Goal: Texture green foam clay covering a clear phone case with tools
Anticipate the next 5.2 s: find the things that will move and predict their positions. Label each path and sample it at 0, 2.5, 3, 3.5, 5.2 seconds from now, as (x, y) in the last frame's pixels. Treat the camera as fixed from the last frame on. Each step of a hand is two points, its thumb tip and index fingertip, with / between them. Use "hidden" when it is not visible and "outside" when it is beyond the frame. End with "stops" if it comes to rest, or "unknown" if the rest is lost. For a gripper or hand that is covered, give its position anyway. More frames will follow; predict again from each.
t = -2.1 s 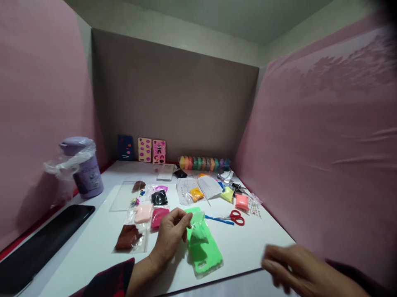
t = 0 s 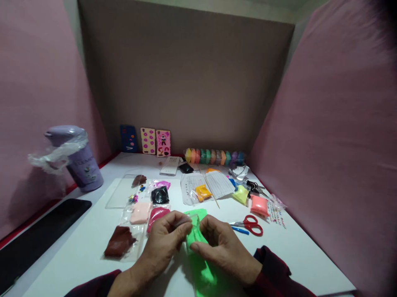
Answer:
small plastic bag of green clay: (195, 234) (211, 216) stops
black smartphone with green strap: (38, 238) hidden hidden (51, 224) (42, 234)
right hand: (193, 245)/(205, 241) (211, 214)/(218, 219) (210, 215)/(219, 222) (209, 216)/(218, 222) (208, 217)/(216, 223)

